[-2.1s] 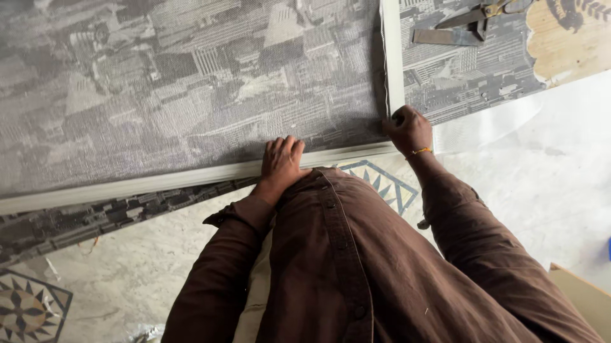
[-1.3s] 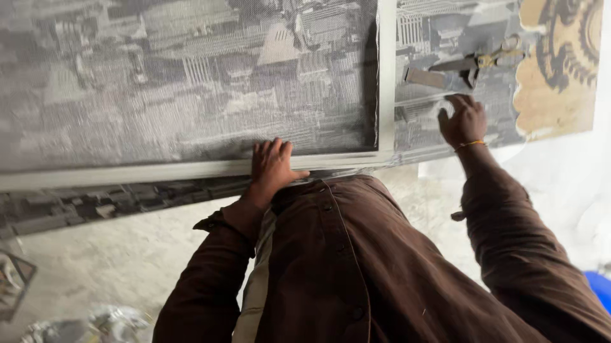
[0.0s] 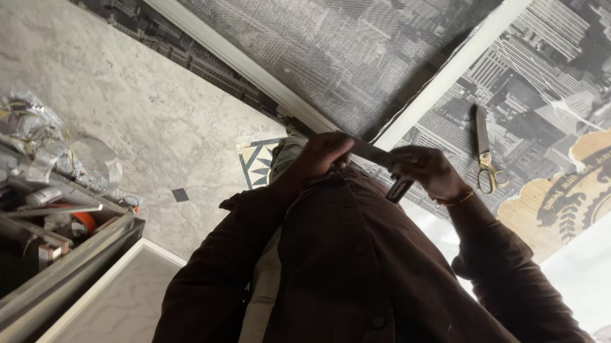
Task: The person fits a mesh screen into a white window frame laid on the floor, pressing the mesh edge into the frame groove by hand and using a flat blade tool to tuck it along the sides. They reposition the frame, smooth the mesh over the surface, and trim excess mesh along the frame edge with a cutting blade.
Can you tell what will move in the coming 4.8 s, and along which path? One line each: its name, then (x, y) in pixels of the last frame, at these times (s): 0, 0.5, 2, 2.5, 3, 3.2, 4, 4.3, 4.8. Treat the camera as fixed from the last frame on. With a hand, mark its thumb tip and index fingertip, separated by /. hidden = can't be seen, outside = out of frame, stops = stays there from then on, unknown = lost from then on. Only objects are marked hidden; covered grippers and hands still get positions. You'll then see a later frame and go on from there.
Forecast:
metal try square with flat blade and dark handle: (384, 160) (393, 89) (363, 101) (373, 115) (377, 119) (375, 139) (388, 133) (369, 95) (337, 88)
left hand: (351, 142)/(355, 151) (316, 92)/(308, 82) (312, 112)/(304, 114) (332, 146)/(317, 119) (347, 160)/(335, 131) (346, 159)/(335, 133) (343, 159)/(334, 132) (310, 141)/(315, 96) (299, 126)/(293, 91)
right hand: (395, 166)/(391, 168) (406, 80)/(402, 82) (365, 86)/(370, 87) (373, 105)/(376, 102) (379, 110)/(381, 110) (375, 136)/(384, 134) (392, 130)/(395, 127) (377, 87)/(380, 87) (339, 81)/(346, 82)

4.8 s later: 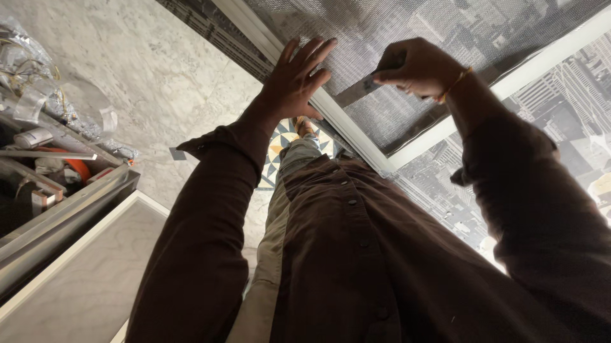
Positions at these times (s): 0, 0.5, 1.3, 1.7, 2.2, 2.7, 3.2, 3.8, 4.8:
metal try square with flat blade and dark handle: (369, 84) (382, 96) (413, 112) outside outside outside (318, 16) (319, 22) (340, 43)
left hand: (320, 115)/(322, 79) (323, 117)/(319, 84) (311, 114)/(320, 66) (254, 51)/outside (263, 58)/(261, 3) (261, 56)/(262, 5) (270, 63)/(275, 16) (274, 60)/(268, 29) (300, 80)/(300, 50)
right hand: (375, 80)/(382, 80) (387, 93)/(393, 91) (421, 116)/(428, 112) outside outside outside (325, 11)/(339, 13) (324, 19)/(336, 15) (349, 36)/(356, 38)

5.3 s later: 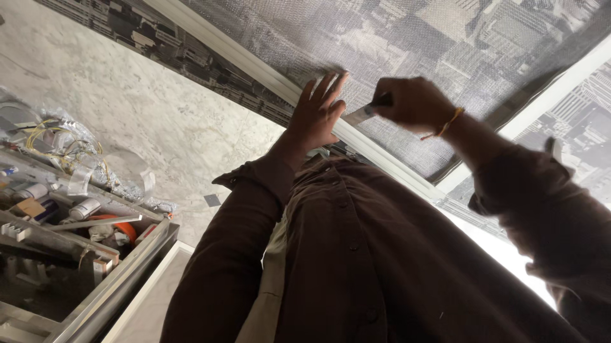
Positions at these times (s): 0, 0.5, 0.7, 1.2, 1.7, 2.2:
metal try square with flat blade and dark handle: (368, 111) (385, 118) (388, 120) (421, 142) (453, 162) (406, 89)
left hand: (338, 131)/(336, 112) (349, 141)/(346, 120) (347, 138)/(345, 123) (345, 132)/(345, 123) (344, 130)/(344, 122) (276, 107)/(268, 52)
right hand: (373, 111)/(380, 104) (388, 118)/(393, 112) (393, 122)/(401, 114) (423, 142)/(429, 136) (461, 160)/(462, 153) (417, 86)/(423, 88)

